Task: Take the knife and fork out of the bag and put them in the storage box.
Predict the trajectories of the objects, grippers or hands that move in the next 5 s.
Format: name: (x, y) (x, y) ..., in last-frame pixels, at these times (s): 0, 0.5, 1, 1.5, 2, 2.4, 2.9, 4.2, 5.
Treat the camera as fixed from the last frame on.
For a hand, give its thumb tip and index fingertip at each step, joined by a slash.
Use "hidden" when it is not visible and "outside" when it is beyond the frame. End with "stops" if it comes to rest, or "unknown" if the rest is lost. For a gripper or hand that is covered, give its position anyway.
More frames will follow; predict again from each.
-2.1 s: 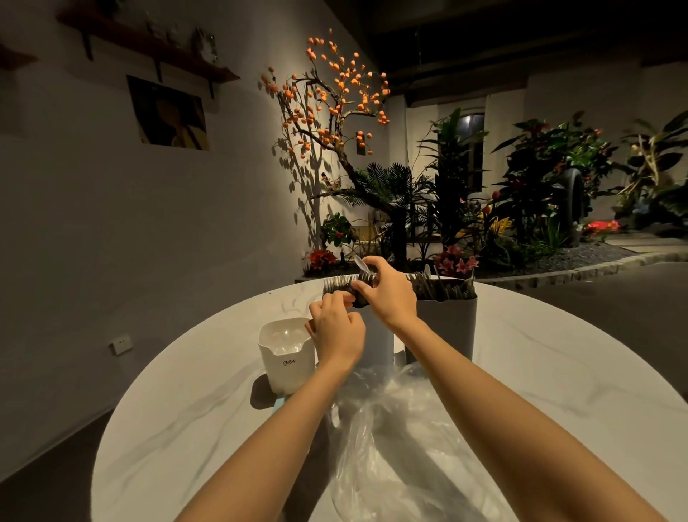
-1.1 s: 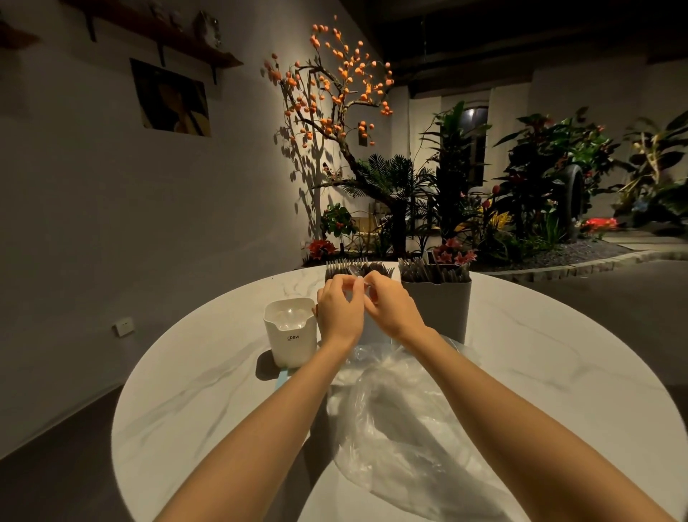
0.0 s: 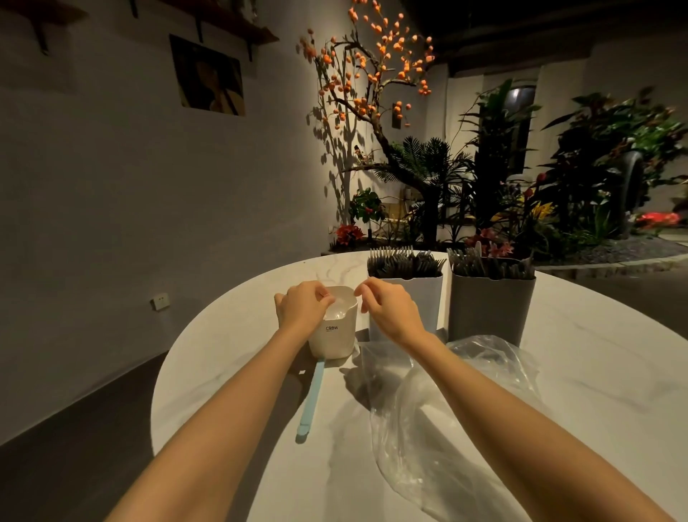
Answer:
clear plastic bag: (457, 425) (457, 425) (457, 425) (457, 425) (458, 398) (472, 394) (476, 397) (488, 402) (489, 406)
left hand: (331, 291)/(326, 291) (364, 270)/(367, 295) (421, 296)/(427, 323) (441, 360)/(436, 360) (404, 383)/(413, 314) (429, 371)/(451, 306) (458, 369)/(469, 308) (449, 397)/(464, 326) (435, 387)/(441, 337)
right hand: (362, 284)/(355, 295) (387, 274)/(385, 294) (439, 296)/(433, 317) (469, 364)/(458, 386) (481, 398)/(460, 372) (506, 393)/(483, 353) (467, 415)/(458, 381) (500, 385)/(496, 357) (494, 383)/(490, 377)

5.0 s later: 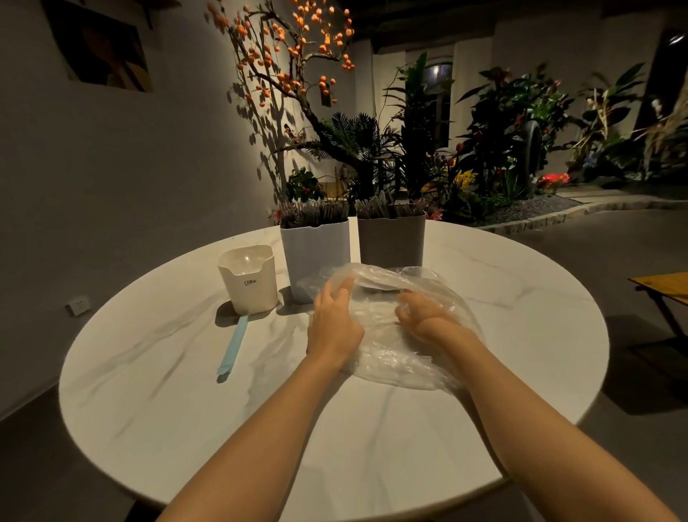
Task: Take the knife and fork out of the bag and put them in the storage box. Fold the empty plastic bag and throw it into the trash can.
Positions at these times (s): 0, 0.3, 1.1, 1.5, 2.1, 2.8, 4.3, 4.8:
clear plastic bag: (396, 327) (398, 324) (389, 326) (386, 325) (386, 324) (390, 327) (385, 329) (381, 329)
left hand: (348, 317)/(350, 274) (362, 305)/(366, 281) (346, 297)/(351, 257) (342, 298)/(348, 256) (338, 307)/(344, 257) (344, 306)/(348, 260) (339, 304)/(340, 260) (331, 288)/(328, 262)
right hand: (399, 309)/(398, 306) (404, 301)/(417, 283) (390, 304)/(392, 288) (377, 312)/(361, 284) (388, 296)/(383, 295) (352, 314)/(362, 285) (372, 300)/(374, 303) (364, 294)/(361, 300)

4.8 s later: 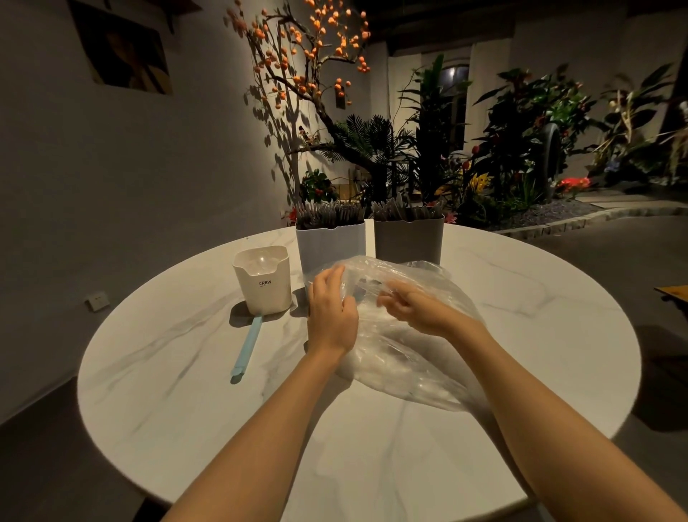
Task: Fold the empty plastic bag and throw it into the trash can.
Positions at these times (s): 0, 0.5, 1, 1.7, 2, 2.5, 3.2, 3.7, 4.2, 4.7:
bunch of clear plastic spoons: (376, 291) (384, 290) (380, 290) (379, 290) (396, 274) (397, 275) (374, 293) (373, 289) (382, 286) (386, 285)
left hand: (347, 291)/(344, 264) (365, 272)/(362, 287) (319, 260)/(338, 266) (350, 266)/(356, 270) (355, 270)/(351, 272) (378, 291)/(378, 293) (382, 281)/(380, 275) (356, 268)/(358, 275) (357, 278)/(359, 287) (386, 286)/(376, 287)
right hand: (380, 298)/(376, 304) (371, 278)/(359, 291) (373, 276)/(362, 293) (367, 277)/(360, 295) (386, 265)/(374, 278) (386, 269)/(375, 285) (367, 300)/(364, 313) (378, 277)/(373, 302) (378, 274)/(378, 293) (397, 252)/(375, 291)

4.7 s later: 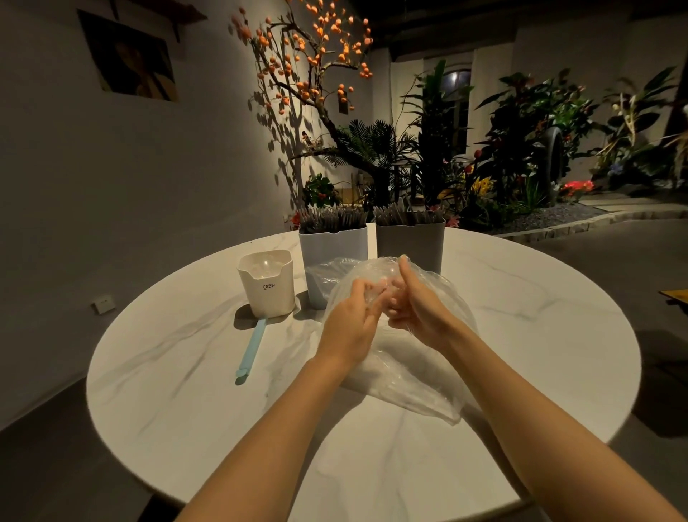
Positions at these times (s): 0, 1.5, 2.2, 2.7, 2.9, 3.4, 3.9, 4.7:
bunch of clear plastic spoons: (387, 288) (276, 225) (278, 229) (276, 233) (277, 233) (269, 227) (258, 224) (259, 238)
left hand: (388, 289)/(378, 290) (258, 233)/(266, 229) (262, 230)/(267, 238) (269, 250)/(271, 254) (269, 256)/(269, 256) (269, 212)/(269, 218) (249, 209)/(252, 207) (248, 233)/(254, 224)
right hand: (398, 256)/(377, 294) (274, 224)/(268, 231) (277, 227)/(268, 232) (277, 232)/(267, 235) (275, 232)/(265, 235) (266, 233)/(256, 244) (255, 228)/(257, 244) (259, 225)/(259, 227)

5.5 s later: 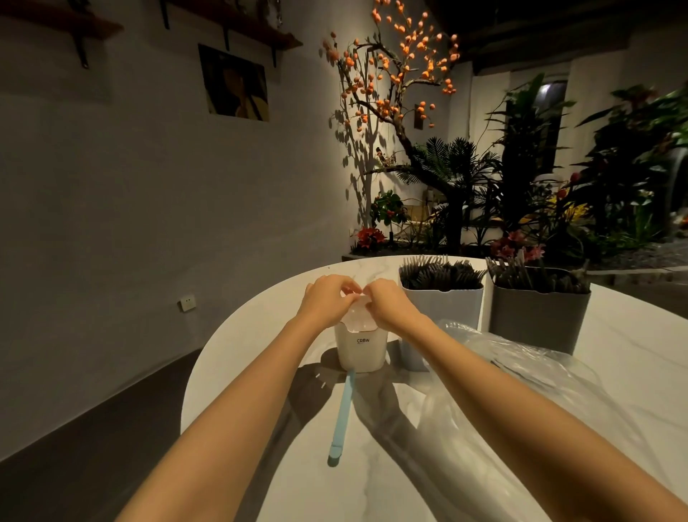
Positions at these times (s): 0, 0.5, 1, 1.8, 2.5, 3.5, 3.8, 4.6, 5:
clear plastic bag: (527, 422) (527, 422) (527, 422) (531, 445) (528, 442) (542, 463) (551, 479) outside outside
left hand: (358, 291)/(361, 290) (389, 268)/(395, 282) (467, 299)/(474, 331) (477, 399)/(499, 380) (481, 427)/(479, 367) (460, 412)/(459, 380) (468, 398)/(482, 385) (461, 366)/(476, 348) (471, 359)/(489, 366)
right hand: (373, 303)/(366, 296) (410, 270)/(404, 280) (491, 306)/(487, 335) (520, 464)/(510, 396) (486, 421)/(493, 379) (514, 415)/(494, 403) (514, 398)/(504, 412) (493, 402)/(494, 414) (514, 380)/(499, 401)

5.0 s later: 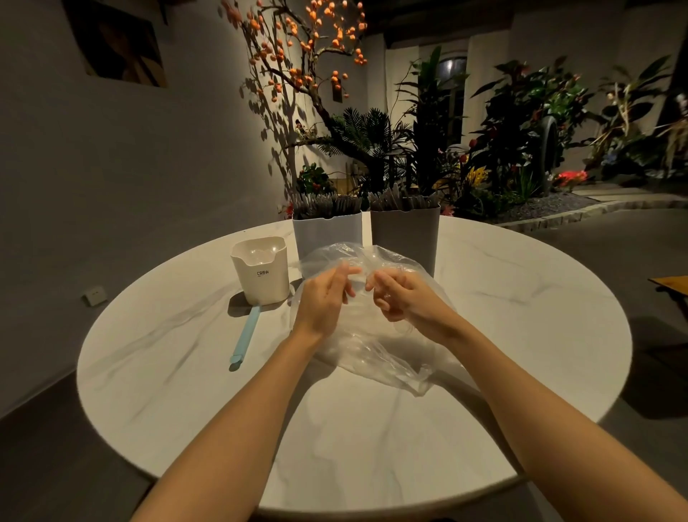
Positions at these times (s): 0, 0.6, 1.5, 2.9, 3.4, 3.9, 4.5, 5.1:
small bunch of clear plastic cutlery: (363, 284) (367, 283) (388, 302) (378, 304) (392, 286) (336, 269) (327, 253) (272, 226)
left hand: (341, 262)/(362, 270) (356, 266)/(360, 273) (372, 289)/(371, 292) (371, 277)/(383, 302) (373, 273)/(370, 307) (349, 268)/(355, 282) (331, 252)/(350, 257) (274, 227)/(293, 235)
right hand: (373, 272)/(365, 292) (375, 270)/(365, 295) (390, 273)/(377, 298) (382, 265)/(355, 275) (409, 248)/(390, 279) (372, 273)/(370, 286) (346, 260)/(344, 274) (297, 231)/(292, 244)

